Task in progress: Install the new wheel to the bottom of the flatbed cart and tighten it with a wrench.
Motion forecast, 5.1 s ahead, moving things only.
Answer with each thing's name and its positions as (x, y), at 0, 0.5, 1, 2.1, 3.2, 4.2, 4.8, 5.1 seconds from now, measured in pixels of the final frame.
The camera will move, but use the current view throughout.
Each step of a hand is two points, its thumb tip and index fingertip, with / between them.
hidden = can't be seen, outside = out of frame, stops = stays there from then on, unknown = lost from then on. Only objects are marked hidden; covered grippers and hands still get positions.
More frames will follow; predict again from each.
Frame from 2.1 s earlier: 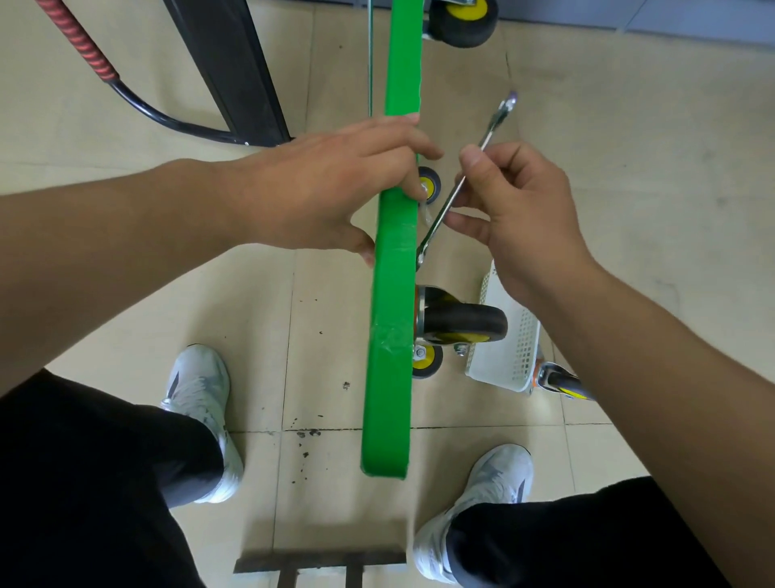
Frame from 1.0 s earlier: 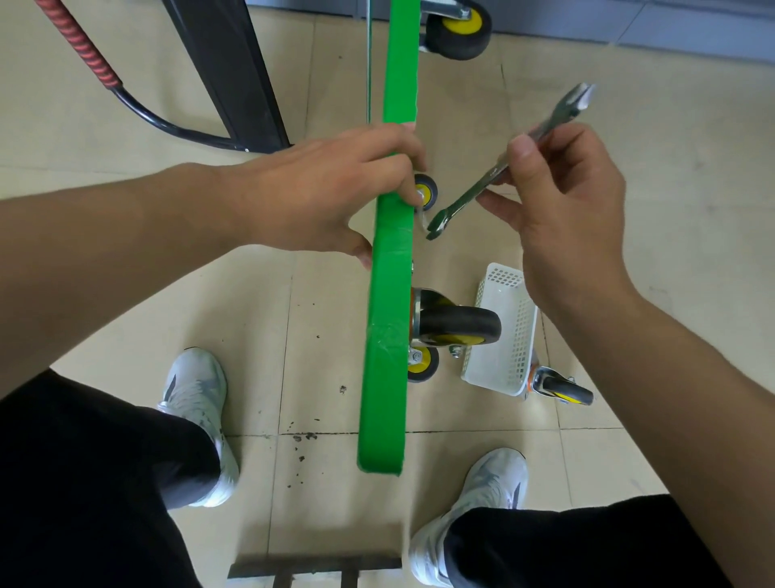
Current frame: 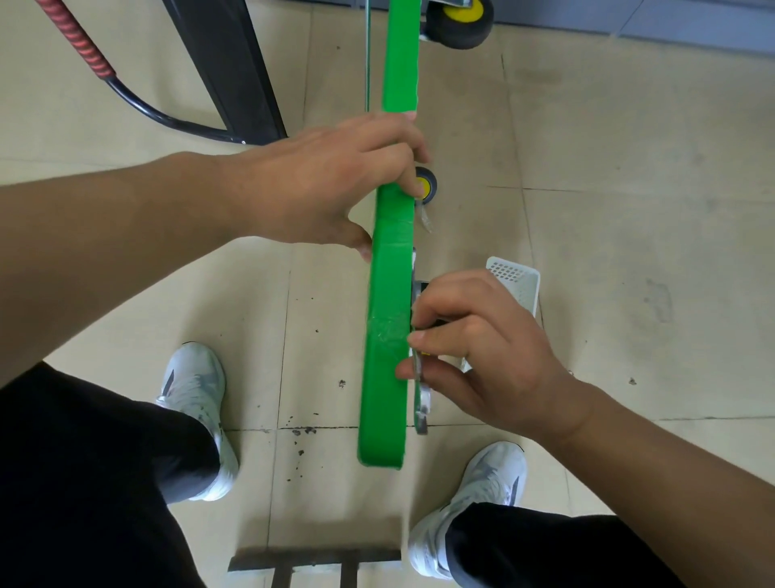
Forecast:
silver wrench: (420, 361) (432, 318) (443, 181) (477, 176) (475, 288) (461, 198) (427, 178) (433, 178)
right hand: (401, 342)/(422, 321) (418, 314)/(433, 286) (432, 172)/(448, 173) (466, 168)/(477, 158) (460, 289)/(485, 268) (451, 201)/(460, 188) (425, 146)/(415, 158) (406, 185)/(404, 202)

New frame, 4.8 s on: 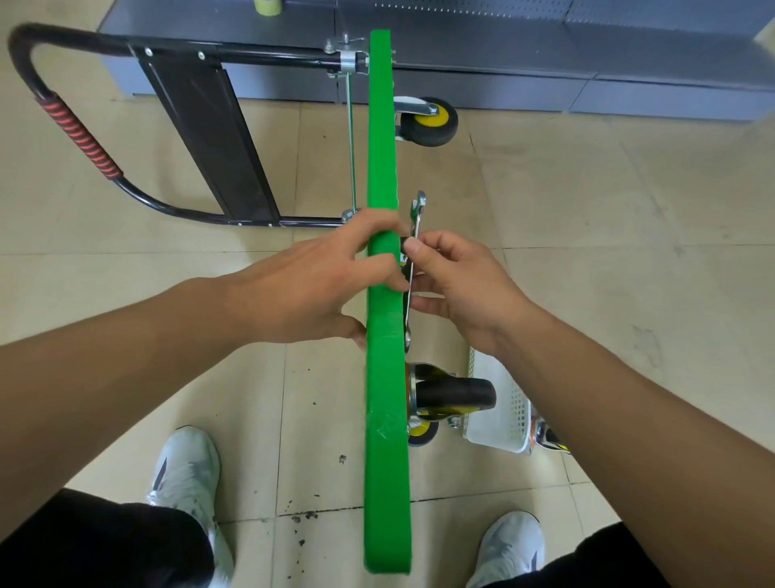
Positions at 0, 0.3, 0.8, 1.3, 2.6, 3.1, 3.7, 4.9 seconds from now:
silver wrench: (411, 269) (416, 268) (425, 267) (433, 265) (433, 386) (437, 330) (421, 265) hidden
right hand: (406, 243)/(398, 252) (392, 271)/(391, 285) (388, 311)/(383, 324) (431, 240)/(432, 254) (420, 382)/(430, 365) (420, 331)/(425, 314) (418, 252)/(419, 250) (387, 302)/(379, 313)

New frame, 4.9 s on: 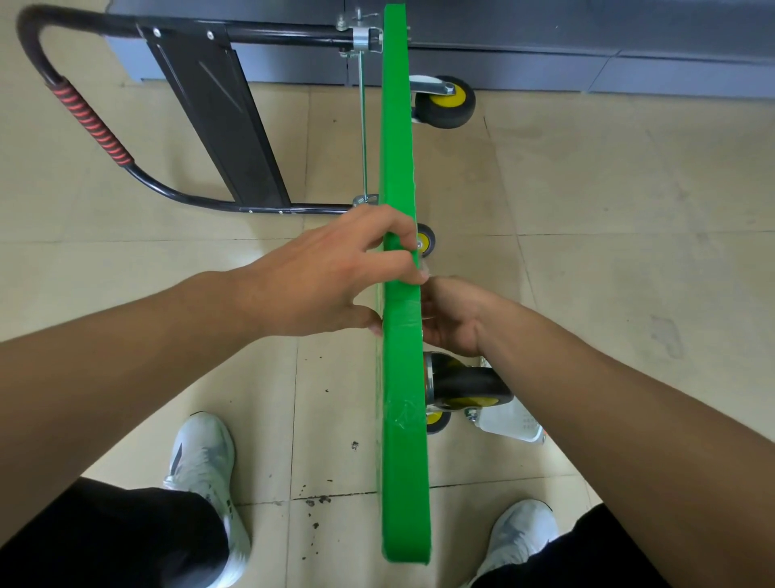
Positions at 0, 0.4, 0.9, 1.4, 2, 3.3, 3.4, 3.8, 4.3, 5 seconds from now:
silver wrench: hidden (433, 254) (470, 277) (461, 358) (438, 254) (432, 269) (438, 257) (471, 266) (461, 355) (460, 314)
right hand: (403, 289)/(395, 300) (430, 227)/(425, 244) (468, 266)/(483, 239) (445, 351)/(453, 336) (432, 235)/(434, 234) (429, 244)/(424, 260) (437, 233)/(430, 247) (466, 257)/(475, 241) (442, 353)/(455, 330) (440, 320)/(447, 305)

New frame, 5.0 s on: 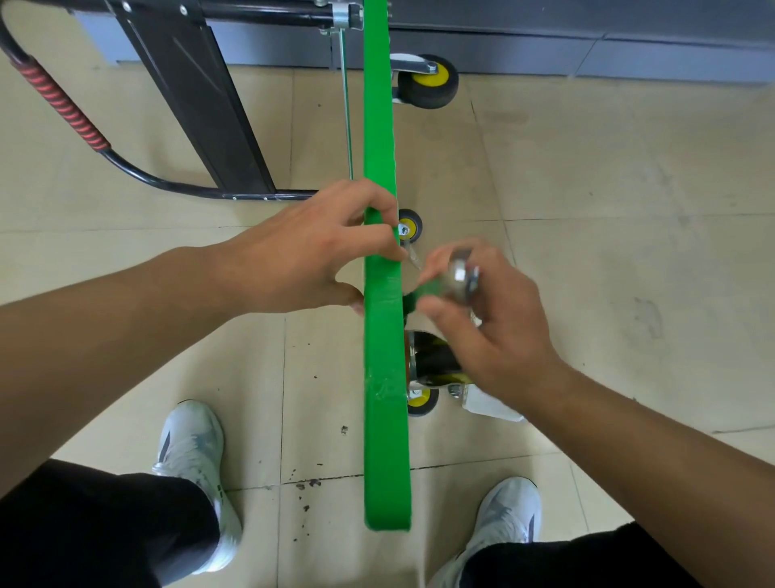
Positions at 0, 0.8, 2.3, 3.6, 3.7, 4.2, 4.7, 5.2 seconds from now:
silver wrench: (436, 287) hidden (451, 296) (411, 235) (410, 226) (404, 224) (404, 233) (405, 244)
left hand: (366, 305)/(391, 256) (365, 301)/(394, 257) (361, 304)/(390, 256) (362, 307)/(386, 255) (359, 308)/(389, 255) (355, 313)/(374, 260) (358, 315)/(384, 260) (361, 311)/(386, 261)
right hand: (417, 294)/(423, 278) (394, 245)/(386, 260) (439, 295)/(447, 267) (396, 245)/(410, 238) (399, 232)/(409, 230) (396, 202)/(393, 220) (401, 198)/(399, 216) (400, 212)/(395, 228)

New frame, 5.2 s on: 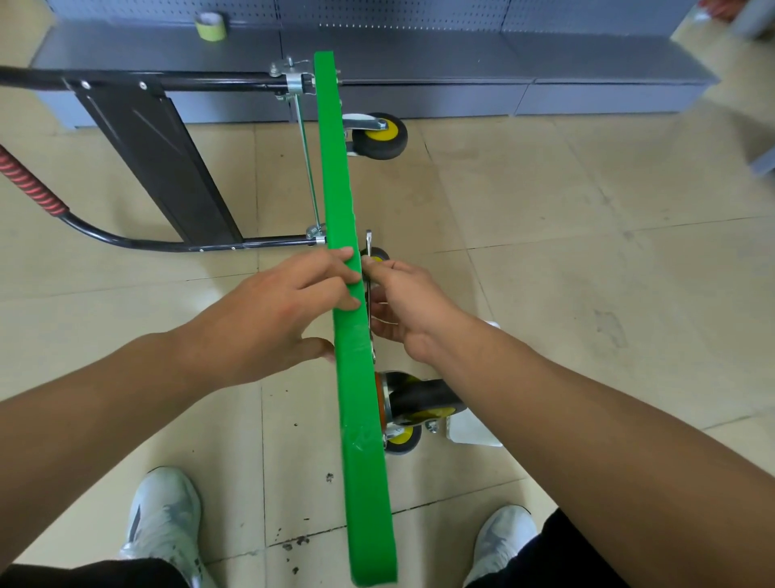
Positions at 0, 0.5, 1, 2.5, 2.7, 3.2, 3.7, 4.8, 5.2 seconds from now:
silver wrench: (368, 289) (376, 278) (384, 267) (386, 374) (379, 356) (371, 294) (369, 273) hidden hidden
right hand: (360, 259)/(357, 274) (351, 277)/(345, 291) (382, 232)/(377, 246) (376, 370)/(380, 351) (372, 358)/(381, 342) (361, 295)/(375, 291) (359, 249)/(365, 250) (352, 301)/(344, 310) (351, 316)/(344, 328)

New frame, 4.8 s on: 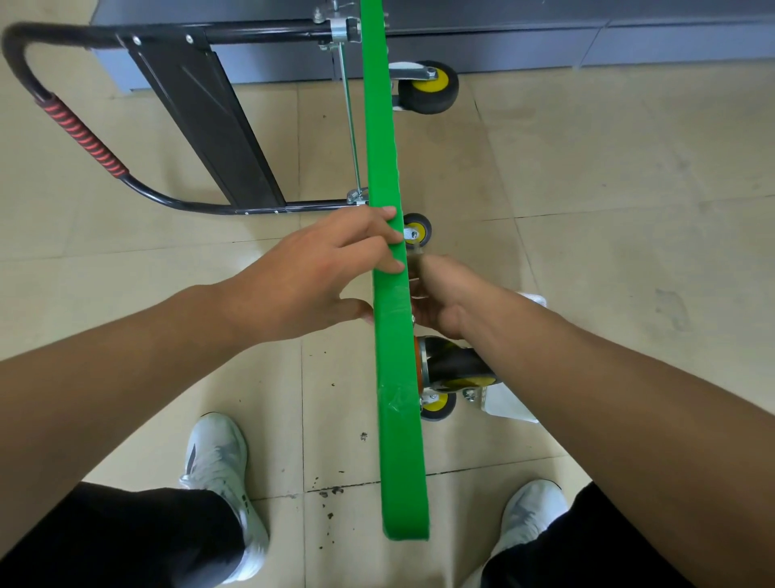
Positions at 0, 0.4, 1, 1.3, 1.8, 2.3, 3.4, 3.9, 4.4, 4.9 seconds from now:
silver wrench: hidden hidden (421, 254) (428, 254) (417, 262) (406, 291) (418, 258) (419, 258) (414, 266) (409, 273)
left hand: (370, 314)/(387, 266) (372, 316)/(392, 267) (366, 318)/(390, 268) (355, 285)/(389, 267) (400, 283)/(401, 263) (401, 282)/(406, 258) (395, 286)/(401, 262) (397, 287)/(398, 269) (397, 295)/(402, 279) (393, 298)/(401, 279)
right hand: (395, 264)/(386, 273) (392, 280)/(385, 292) (416, 224)/(419, 238) (426, 235)/(435, 232) (412, 261)/(422, 260) (398, 269)/(399, 280) (416, 237)/(423, 246) (414, 258)/(423, 252) (407, 268)/(419, 265) (405, 254)/(409, 271)

